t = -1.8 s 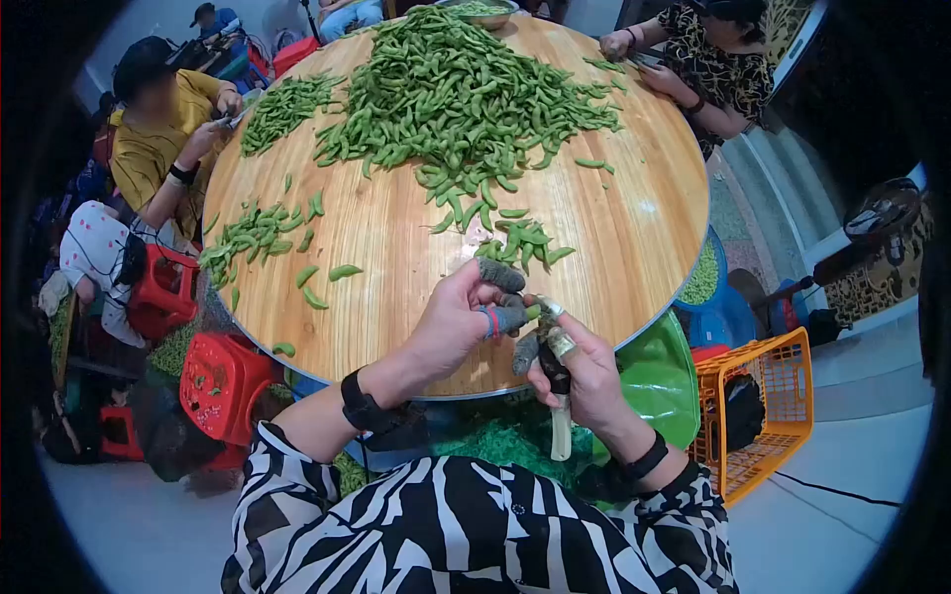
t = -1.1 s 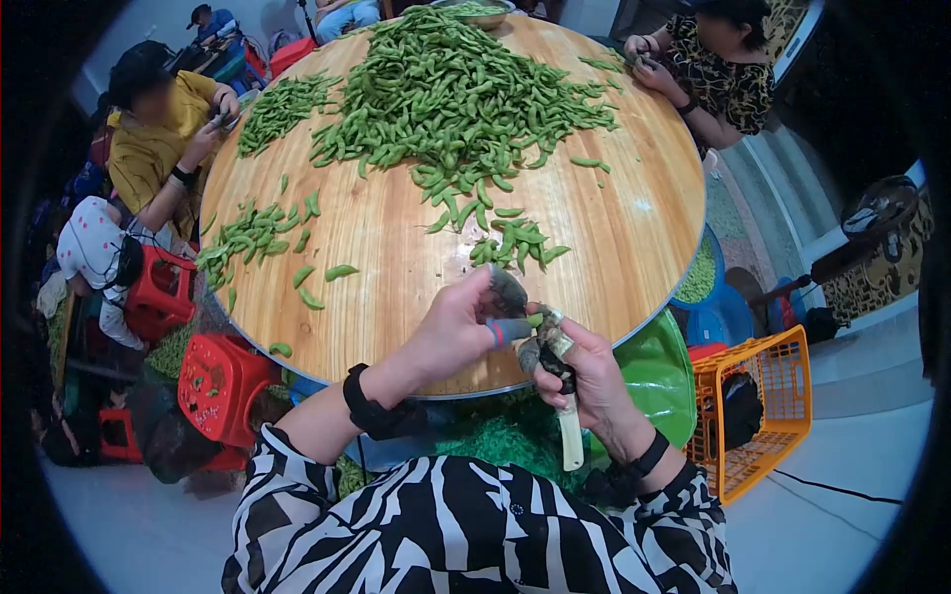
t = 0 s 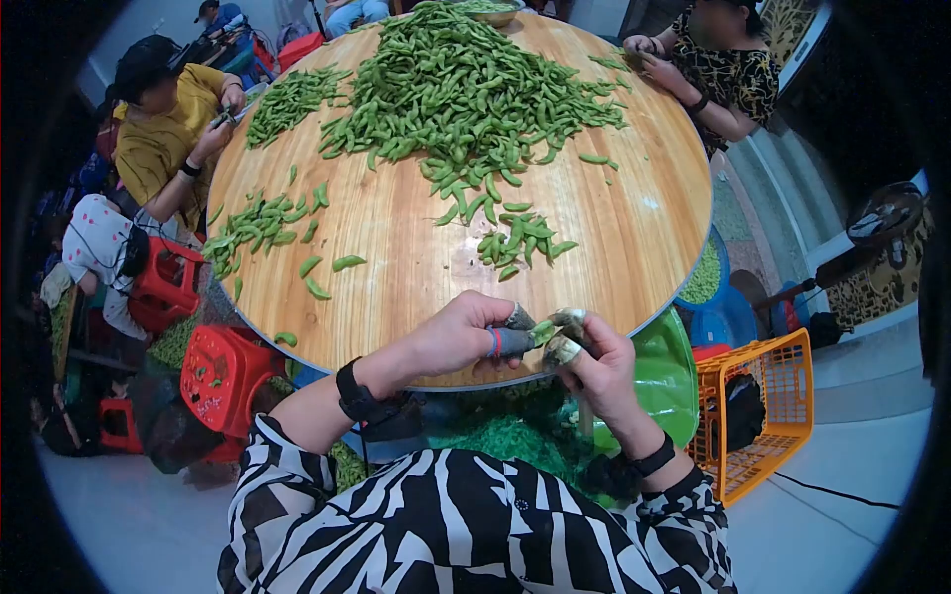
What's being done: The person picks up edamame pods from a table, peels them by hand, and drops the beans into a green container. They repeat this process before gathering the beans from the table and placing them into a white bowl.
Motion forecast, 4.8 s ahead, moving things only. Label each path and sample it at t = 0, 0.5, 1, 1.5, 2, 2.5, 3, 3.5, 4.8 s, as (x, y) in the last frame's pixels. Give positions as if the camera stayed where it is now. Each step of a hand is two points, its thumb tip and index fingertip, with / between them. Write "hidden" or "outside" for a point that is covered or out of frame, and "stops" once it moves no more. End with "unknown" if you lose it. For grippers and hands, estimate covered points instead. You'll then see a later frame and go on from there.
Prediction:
small knife with white handle: (584, 411) hidden hidden hidden hidden (583, 443) (576, 403) (565, 405) (571, 415)
green edamame pod: (542, 330) (541, 344) (547, 376) (453, 300) hidden hidden hidden hidden hidden
green edamame pod: hidden hidden hidden hidden hidden hidden (491, 242) (543, 292) (553, 291)
left hand: (526, 341)/(532, 345) (532, 350)/(538, 360) (534, 392)/(533, 380) (516, 363)/(540, 312) (381, 275)/(354, 227) (466, 208)/(464, 197) (484, 243)/(488, 232) (527, 299)/(527, 263) (540, 310)/(543, 297)
right hand: (559, 348)/(547, 328) (552, 360)/(554, 336) (555, 378)/(566, 359) (558, 441)/(553, 418) (555, 437)/(554, 421) (598, 371)/(576, 367) (572, 333)/(541, 305) (563, 339)/(538, 297) (571, 324)/(550, 302)

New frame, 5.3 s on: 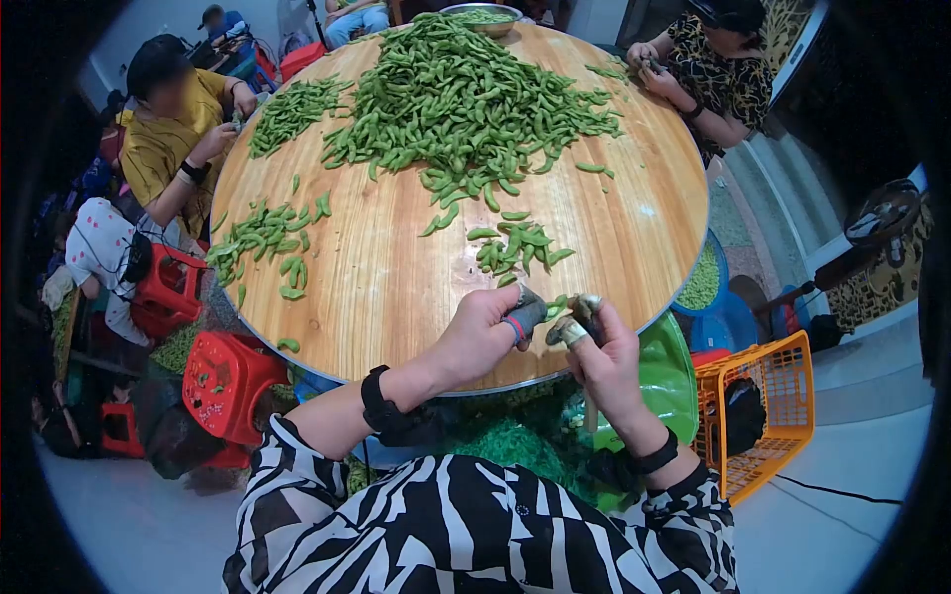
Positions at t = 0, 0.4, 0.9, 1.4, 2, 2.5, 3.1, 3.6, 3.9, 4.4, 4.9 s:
small knife with white handle: (590, 408) hidden hidden hidden (590, 430) (570, 399) (568, 405) (571, 411) (573, 414) (575, 420) (577, 427)
green edamame pod: (554, 307) (550, 339) (540, 333) hidden hidden hidden hidden hidden hidden hidden hidden
green edamame pod: hidden hidden hidden hidden hidden (538, 296) (540, 308) (530, 340) (545, 348) (550, 350) (549, 336)
left hand: (536, 314)/(541, 322) (528, 346)/(536, 340) (518, 346)/(525, 324) (503, 345)/(510, 326) (445, 215)/(443, 208) (526, 306)/(529, 286) (523, 313)/(529, 285) (517, 314)/(528, 304) (535, 342)/(543, 321) (538, 356)/(551, 332) (542, 346)/(544, 323)
right hand: (568, 328)/(561, 314) (567, 343)/(572, 319) (562, 357)/(569, 343) (550, 384)/(547, 379) (576, 361)/(555, 360) (571, 319)/(545, 297) (560, 337)/(541, 301) (549, 363)/(535, 326) (552, 364)/(555, 347) (564, 352)/(553, 349) (569, 358)/(545, 337)

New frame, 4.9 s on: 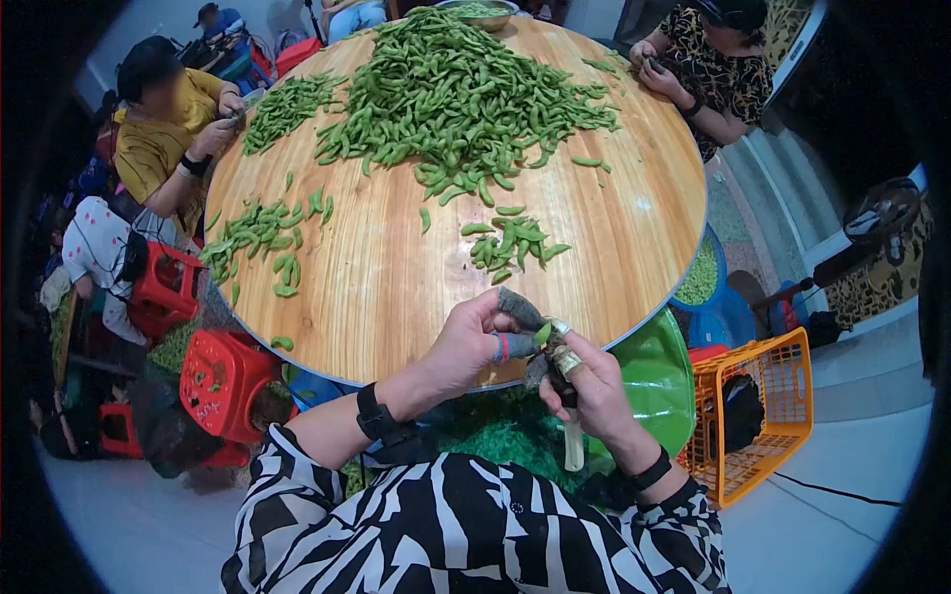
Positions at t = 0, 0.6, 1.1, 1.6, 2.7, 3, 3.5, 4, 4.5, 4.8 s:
green edamame pod: (542, 334) (535, 328) (538, 345) (323, 248) stops
green edamame pod: (425, 218) (425, 218) (425, 218) (420, 219) (539, 313) (544, 314) (543, 322) (543, 319) (551, 328) (547, 347)
left hand: (536, 344)/(539, 321) (527, 333)/(519, 301) (530, 336)/(531, 324) (414, 234)/(406, 225) (528, 321)/(526, 298) (533, 318)/(529, 299) (529, 335)/(536, 317) (532, 331)/(539, 316) (537, 333)/(542, 328) (537, 352)/(545, 333)
right hand: (564, 356)/(540, 334) (554, 353)/(532, 322) (545, 371)/(540, 338) (531, 393)/(523, 377) (560, 340)/(537, 307) (561, 339)/(541, 307) (564, 342)/(540, 313) (560, 343)/(540, 312) (563, 343)/(548, 327) (562, 346)/(563, 335)

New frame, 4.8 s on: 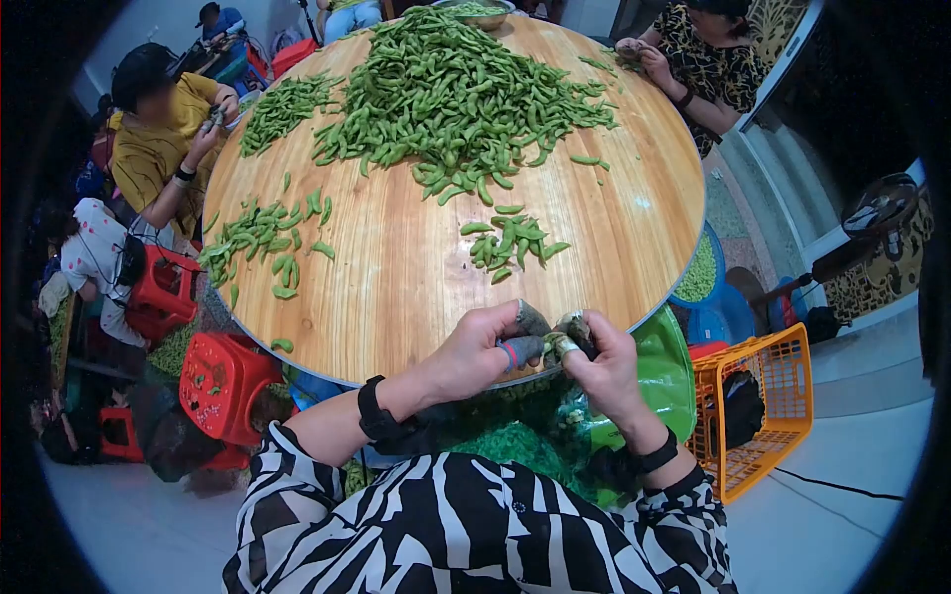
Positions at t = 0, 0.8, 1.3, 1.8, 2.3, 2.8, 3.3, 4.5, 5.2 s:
green edamame pod: (548, 346) (531, 373) (348, 208) stops
green edamame pod: (475, 227) (475, 227) (474, 229) (521, 276) (547, 310) (544, 328) (533, 320) (557, 356) (555, 377)
left hand: (538, 350)/(546, 332) (518, 366)/(523, 348) (460, 234)/(471, 219) (506, 279)/(514, 278) (528, 316)/(544, 306) (524, 316)/(548, 317) (521, 329)/(523, 313) (540, 363)/(549, 354) (540, 378)/(553, 359)
right hand: (563, 344)/(564, 333) (539, 389)/(549, 373) (563, 360)/(550, 365) (574, 330)/(547, 310) (570, 333)/(543, 302) (569, 344)/(540, 315) (558, 336)/(528, 308) (583, 355)/(582, 343) (572, 386)/(577, 378)

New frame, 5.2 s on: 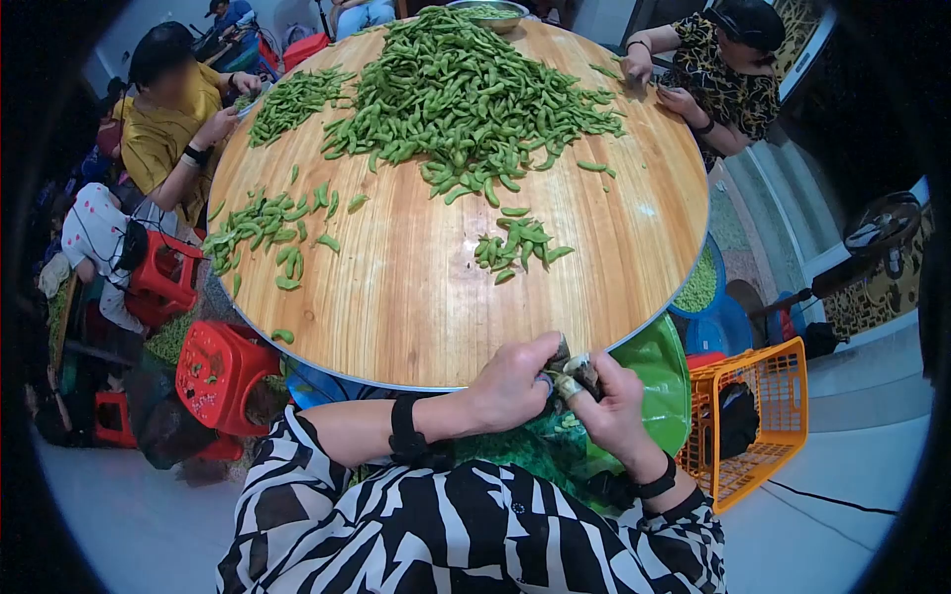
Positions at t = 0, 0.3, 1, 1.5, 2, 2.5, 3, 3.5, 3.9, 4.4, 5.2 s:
small knife with white handle: hidden hidden (567, 438) (576, 406) (571, 417) (569, 418) (574, 424) (570, 426) (571, 412) (590, 411) hidden
green edamame pod: (556, 377) (564, 391) (393, 212) stops
green edamame pod: hidden hidden hidden (562, 294) (559, 309) (556, 314) (560, 325) (553, 318) (561, 310) (557, 344) (568, 368)
left hand: (540, 379)/(553, 361) (559, 412)/(569, 381) (483, 197)/(494, 188) (551, 312)/(555, 288) (546, 328)/(542, 300) (545, 326)/(537, 302) (539, 330)/(534, 305) (533, 332)/(538, 316) (540, 310)/(546, 309) (542, 347)/(551, 333) (559, 372)/(563, 355)
right hand: (571, 388)/(576, 380) (581, 393)/(583, 388) (582, 368)/(559, 353) (590, 328)/(571, 295) (577, 341)/(554, 304) (575, 339)/(550, 309) (583, 338)/(546, 317) (574, 337)/(547, 310) (565, 337)/(554, 315) (573, 347)/(572, 331) (585, 378)/(584, 358)

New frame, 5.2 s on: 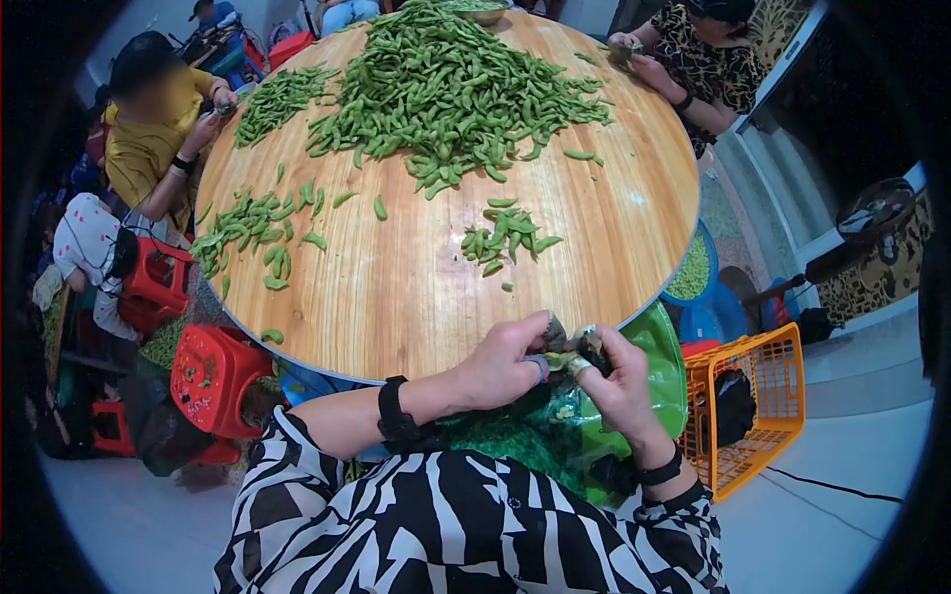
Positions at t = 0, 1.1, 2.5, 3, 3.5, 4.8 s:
green edamame pod: (559, 359) (539, 330) hidden (376, 262) stops
left hand: (550, 364)/(553, 347) (541, 337)/(550, 321) (422, 290)/(438, 266) (492, 300)/(502, 290) (470, 409)/(492, 391) (508, 292)/(513, 274)
right hand: (577, 369)/(574, 349) (572, 348)/(550, 312) (560, 397)/(555, 378) (538, 343)/(547, 332) (544, 410)/(546, 390) (538, 335)/(518, 322)

